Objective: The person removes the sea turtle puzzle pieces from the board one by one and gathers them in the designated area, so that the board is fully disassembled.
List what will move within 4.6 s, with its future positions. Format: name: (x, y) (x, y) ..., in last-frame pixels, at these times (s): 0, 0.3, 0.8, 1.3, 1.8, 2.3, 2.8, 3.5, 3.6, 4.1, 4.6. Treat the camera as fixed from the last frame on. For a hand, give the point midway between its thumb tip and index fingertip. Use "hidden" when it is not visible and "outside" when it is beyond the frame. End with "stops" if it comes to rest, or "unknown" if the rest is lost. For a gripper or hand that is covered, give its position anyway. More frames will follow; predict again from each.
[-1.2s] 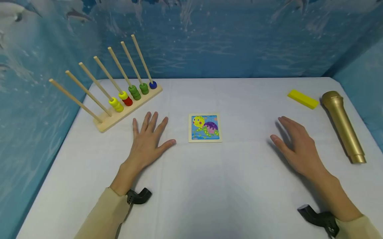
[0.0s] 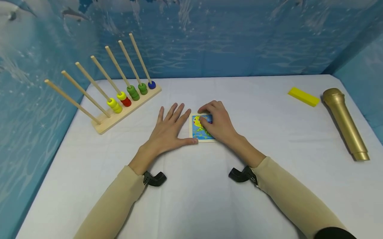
blue and yellow turtle face corner puzzle piece: (196, 120) (196, 120) (197, 120) (197, 120) (197, 120) (198, 120) (198, 120) (197, 119) (197, 119) (197, 116) (217, 104)
right hand: (206, 115) (206, 117) (203, 119) (200, 120) (200, 119) (198, 119) (198, 119) (197, 119) (198, 119) (198, 117) (224, 99)

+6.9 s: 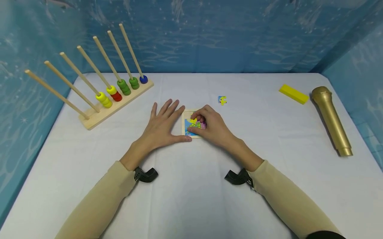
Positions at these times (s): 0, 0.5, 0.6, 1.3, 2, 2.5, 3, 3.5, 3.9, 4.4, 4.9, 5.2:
blue edge puzzle piece with yellow flipper: (190, 123) (191, 123) (191, 122) (198, 116) (224, 114) stops
blue water corner puzzle piece: (189, 133) (189, 133) (189, 133) (189, 133) (189, 133) (189, 133) (189, 133) (189, 133) (189, 131) (189, 130) (188, 130) (193, 126)
right hand: (196, 125) (197, 123) (198, 123) (208, 114) (234, 109) (221, 114) (205, 124) (199, 124) (200, 123) (196, 129) (195, 129) (201, 122)

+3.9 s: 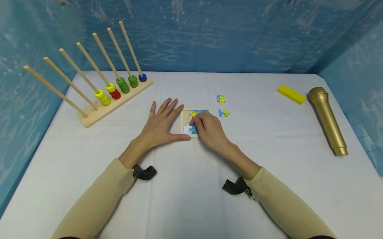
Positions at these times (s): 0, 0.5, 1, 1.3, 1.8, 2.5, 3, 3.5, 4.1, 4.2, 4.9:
blue water corner puzzle piece: (188, 129) (188, 129) (187, 129) (192, 125) (224, 124) (226, 126) hidden hidden hidden hidden hidden
right hand: (199, 122) (195, 128) (194, 127) (200, 121) (231, 120) (236, 121) (227, 116) (204, 112) (201, 115) stops

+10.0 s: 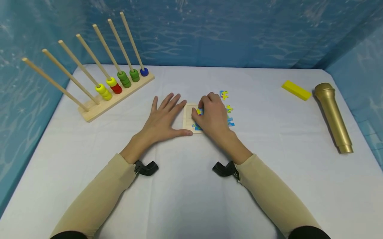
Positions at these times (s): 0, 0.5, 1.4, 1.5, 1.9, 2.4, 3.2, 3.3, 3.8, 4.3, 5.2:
blue, yellow and purple edge puzzle piece: (199, 112) (200, 115) (236, 95) stops
right hand: (203, 109) (204, 116) (243, 90) (246, 90) (245, 93) (238, 94) (209, 119) stops

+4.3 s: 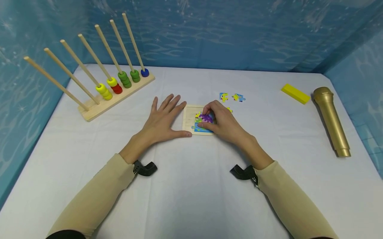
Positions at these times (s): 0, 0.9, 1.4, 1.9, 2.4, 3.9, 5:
purple, green and yellow turtle body puzzle piece: (200, 118) (200, 118) (200, 119) (200, 118) (200, 118) (200, 118) (238, 112)
right hand: (207, 121) (207, 120) (207, 121) (207, 121) (207, 121) (205, 120) (246, 109)

